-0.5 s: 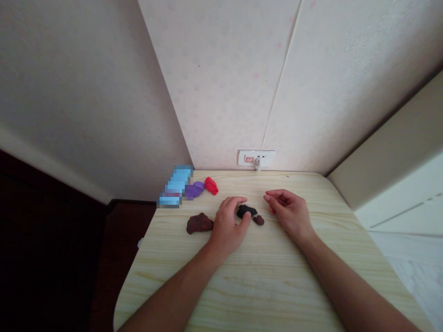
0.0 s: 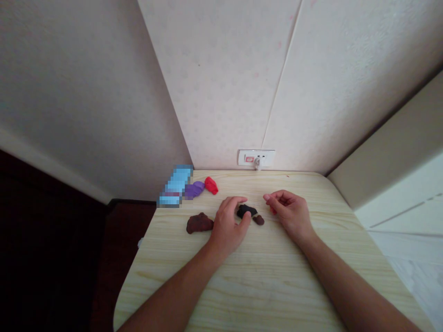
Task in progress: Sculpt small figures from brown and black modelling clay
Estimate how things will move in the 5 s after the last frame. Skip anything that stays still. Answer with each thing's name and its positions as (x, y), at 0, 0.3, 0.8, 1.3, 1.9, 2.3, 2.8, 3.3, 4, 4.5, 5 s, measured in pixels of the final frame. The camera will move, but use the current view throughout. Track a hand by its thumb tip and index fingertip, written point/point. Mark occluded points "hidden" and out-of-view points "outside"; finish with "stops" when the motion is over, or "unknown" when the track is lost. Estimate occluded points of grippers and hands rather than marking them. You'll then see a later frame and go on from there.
left hand: (245, 212)/(248, 201) (245, 212)/(248, 201) (246, 210)/(248, 201) (245, 208)/(248, 201) (247, 210)/(247, 199) (252, 214)/(250, 198) (249, 215)/(249, 200) (248, 217)/(249, 202) (250, 217)/(250, 202) (251, 212)/(245, 191) (260, 221)/(254, 192)
right hand: (264, 194)/(267, 202) (268, 191)/(266, 201) (264, 194)/(264, 193) (264, 195)/(269, 201) (273, 188)/(270, 203) (272, 189)/(271, 204) (267, 193)/(266, 201) (265, 200)/(268, 211) (269, 195)/(272, 212) stops

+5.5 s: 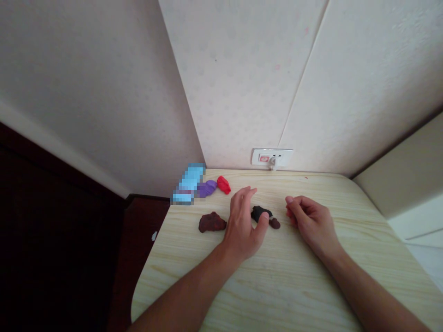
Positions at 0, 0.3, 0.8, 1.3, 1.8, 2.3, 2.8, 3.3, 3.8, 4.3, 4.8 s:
small brown clay figure: (275, 223) (275, 223) (275, 223) (275, 223) (275, 221) (282, 204) (268, 208) (263, 204) stops
left hand: (265, 212)/(260, 191) (262, 213)/(266, 214) (270, 222)/(268, 234) (270, 224)/(265, 237) (268, 221)/(265, 235) (269, 218)/(267, 224) (272, 214)/(268, 206) (267, 208)/(267, 207) stops
right hand: (286, 196)/(289, 214) (283, 199)/(287, 205) (282, 200)/(286, 201) (291, 198)/(287, 196) (275, 225)/(281, 226) (281, 213)/(282, 210) (275, 217)/(272, 204) (289, 199)/(283, 203) (287, 208)/(281, 204) (288, 211)/(287, 208) (286, 207)/(283, 208)

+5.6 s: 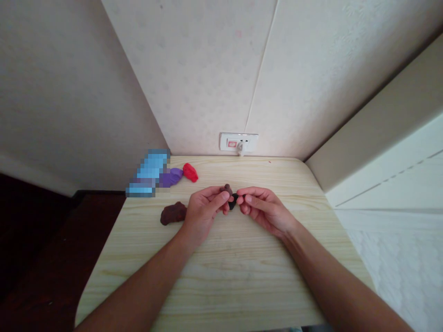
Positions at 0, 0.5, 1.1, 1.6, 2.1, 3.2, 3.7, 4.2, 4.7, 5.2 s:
right hand: (246, 199)/(240, 192) (249, 205)/(252, 201) (246, 200)/(242, 192) (247, 191)/(243, 197) (244, 206)/(245, 196) (247, 195)/(245, 189) (248, 191)/(244, 189) (247, 194)/(246, 191) (247, 192)/(247, 195) (248, 189)/(243, 193)

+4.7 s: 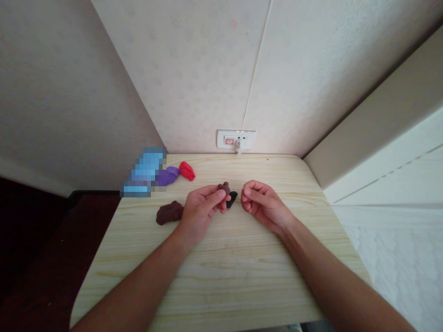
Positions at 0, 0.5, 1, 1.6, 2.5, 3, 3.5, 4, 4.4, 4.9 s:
right hand: (244, 190)/(245, 193) (245, 187)/(241, 191) (246, 185)/(239, 193) (246, 187)/(241, 192) (244, 196)/(246, 194) (247, 191)/(247, 195) (244, 194)/(240, 190) (249, 186)/(247, 200) (242, 200)/(241, 191) (244, 194)/(240, 193)

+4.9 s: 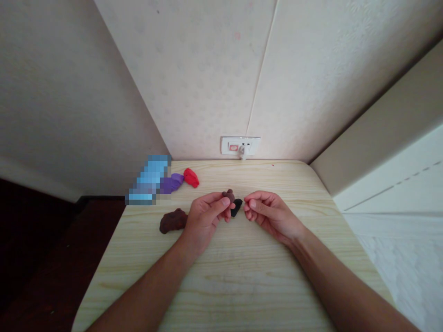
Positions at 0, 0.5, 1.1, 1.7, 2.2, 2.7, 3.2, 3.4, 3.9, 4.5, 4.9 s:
right hand: (250, 202)/(245, 201) (250, 198)/(248, 201) (248, 204)/(251, 198) (252, 197)/(249, 200) (245, 208)/(250, 197) (244, 206)/(250, 204) (249, 194)/(247, 202) (248, 196)/(244, 190) (249, 195)/(253, 198) (244, 204)/(246, 196) (245, 203)/(248, 208)

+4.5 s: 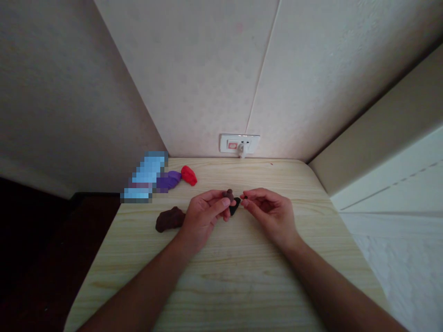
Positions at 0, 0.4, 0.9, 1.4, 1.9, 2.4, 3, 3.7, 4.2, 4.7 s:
small brown clay figure: (229, 196) (229, 196) (229, 196) (229, 197) (234, 201) (236, 203) (236, 202) (229, 197) stops
left hand: (233, 200)/(232, 195) (233, 200)/(232, 195) (233, 200)/(232, 195) (233, 200)/(233, 195) (237, 208)/(235, 198) (239, 211)/(236, 198) (239, 210)/(236, 198) (230, 196)/(234, 199) (236, 204)/(238, 199) (235, 203)/(236, 198)
right hand: (242, 203)/(244, 195) (243, 202)/(246, 207) (239, 206)/(243, 200) (243, 199)/(241, 193) (242, 206)/(244, 200) (241, 209)/(244, 204) (242, 208)/(243, 204) (245, 202)/(245, 198) (242, 208)/(243, 202) (243, 204)/(246, 202)

